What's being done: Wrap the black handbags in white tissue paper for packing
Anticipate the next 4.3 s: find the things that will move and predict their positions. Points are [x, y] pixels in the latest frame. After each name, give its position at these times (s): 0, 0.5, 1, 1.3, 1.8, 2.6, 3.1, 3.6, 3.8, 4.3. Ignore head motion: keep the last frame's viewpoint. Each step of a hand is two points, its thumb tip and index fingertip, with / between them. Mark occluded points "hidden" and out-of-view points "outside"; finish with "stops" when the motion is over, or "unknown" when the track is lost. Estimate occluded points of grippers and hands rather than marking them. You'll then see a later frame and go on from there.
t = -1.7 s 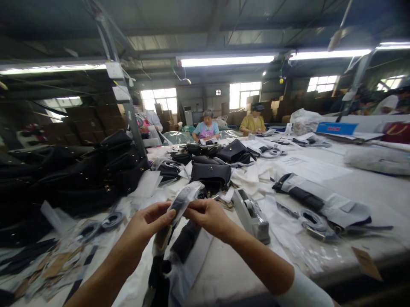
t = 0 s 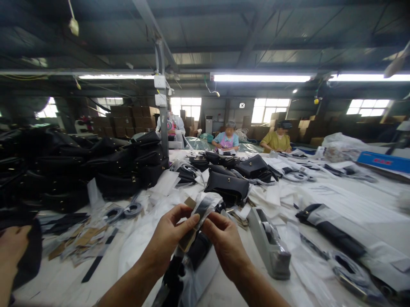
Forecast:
black handbag wrapped in white tissue: [195, 260] [198, 263] [200, 262] [201, 265] [198, 262] [195, 269] [194, 273] [199, 273] [199, 274] [200, 278]
small protective wrapping strip: [195, 209] [197, 212] [199, 216] [198, 214] [199, 220] [199, 218] [199, 219] hidden hidden hidden
left hand: [199, 215]/[198, 215] [203, 217]/[198, 219] [203, 219]/[199, 216] [202, 218]/[199, 216] [204, 219]/[201, 214] [198, 222]/[199, 217] [200, 221]/[198, 221] [201, 226]/[202, 226] [200, 227]/[201, 226] [198, 241]/[204, 222]
right hand: [203, 221]/[197, 213] [205, 215]/[201, 213] [203, 217]/[198, 221] [209, 221]/[200, 215] [204, 220]/[200, 214] [203, 218]/[200, 218] [204, 222]/[202, 224] [205, 220]/[205, 225] [205, 221]/[203, 226] [202, 224]/[201, 228]

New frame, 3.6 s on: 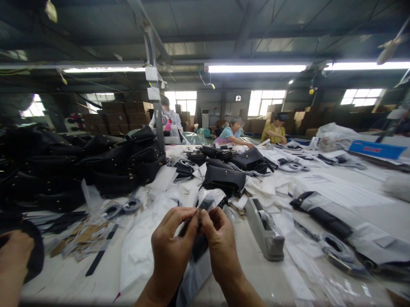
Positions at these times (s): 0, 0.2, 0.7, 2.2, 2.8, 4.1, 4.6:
black handbag wrapped in white tissue: [197, 258] [198, 259] [198, 263] [208, 236] [207, 236] [194, 244] [194, 246]
left hand: [198, 215]/[199, 215] [198, 216]/[198, 215] [196, 229]/[201, 212] [196, 213]/[185, 208] [196, 213]/[187, 209] stops
right hand: [202, 210]/[202, 215] [202, 211]/[201, 216] [200, 213]/[198, 218] [270, 223]/[270, 231] [276, 242]/[282, 252] [205, 217]/[213, 209] [210, 223]/[216, 223]

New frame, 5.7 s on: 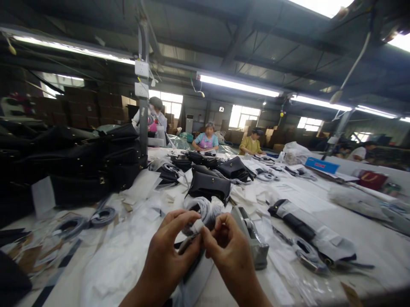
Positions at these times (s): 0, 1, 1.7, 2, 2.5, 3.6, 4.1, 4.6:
black handbag wrapped in white tissue: [196, 271] [199, 273] [203, 273] [205, 269] [203, 273] [205, 269] [202, 281] [199, 272]
small protective wrapping strip: [196, 226] [204, 236] [206, 235] [204, 234] [201, 232] [194, 227] [200, 227] [199, 224]
left hand: [195, 232]/[197, 221] [203, 241]/[199, 236] [211, 237]/[198, 238] [208, 234]/[197, 235] [204, 232]/[195, 233] [200, 228]/[187, 228] [201, 233]/[189, 235] [184, 228]/[183, 226]
right hand: [203, 227]/[216, 234] [211, 246]/[221, 248] [212, 243]/[206, 241] [210, 240]/[205, 241] [208, 235]/[203, 237] [211, 227]/[210, 221] [205, 229]/[214, 209] [216, 227]/[214, 214]

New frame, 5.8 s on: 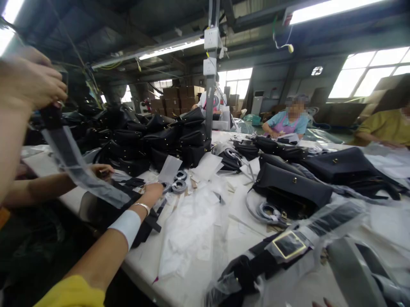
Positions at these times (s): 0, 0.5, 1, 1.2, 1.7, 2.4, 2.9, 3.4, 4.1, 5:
brown and white hang tag with string: hidden hidden [181, 161] [198, 180] hidden outside outside outside outside outside
left hand: [170, 188]/[167, 183] [164, 174]/[162, 170] [178, 150]/[176, 155] [192, 164]/[192, 166] [217, 261]/[220, 233] outside outside/[232, 292] outside/[226, 282] outside [249, 253]/[248, 246]

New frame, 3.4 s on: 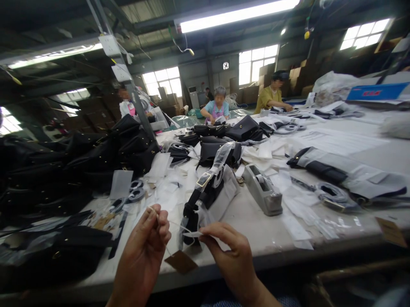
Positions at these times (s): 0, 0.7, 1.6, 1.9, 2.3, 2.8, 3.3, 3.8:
black handbag wrapped in white tissue: [209, 198] [209, 198] [209, 198] [198, 208] [191, 213] stops
brown and white hang tag with string: [183, 256] [195, 254] [232, 227] [222, 224] [211, 220] [196, 209] [208, 213] [191, 202]
left hand: [159, 215]/[158, 209] [157, 218]/[160, 211] [177, 193]/[181, 192] [199, 198]/[203, 195] [177, 193]/[179, 198] [170, 199]/[177, 190] [174, 201]/[179, 191] [181, 203]/[186, 194]
right hand: [203, 238]/[200, 234] [187, 266]/[193, 226] [218, 210]/[215, 216] [200, 196]/[200, 204] [203, 201]/[203, 200] [205, 216]/[198, 201] [208, 212]/[200, 209] [193, 202]/[196, 202]

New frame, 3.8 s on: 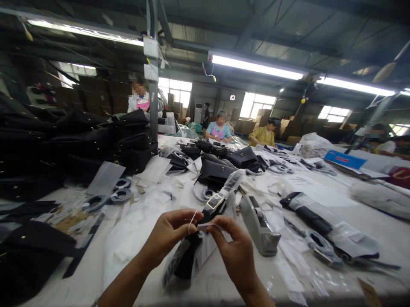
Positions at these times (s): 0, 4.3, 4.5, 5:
black handbag wrapped in white tissue: [199, 243] [309, 188] [327, 203] [313, 211]
left hand: [198, 225]/[199, 215] [279, 163]/[267, 162] [306, 171]/[296, 171] [292, 188]/[291, 184]
right hand: [209, 226]/[211, 226] [344, 120]/[344, 124] [349, 157]/[361, 158] [338, 208]/[342, 205]

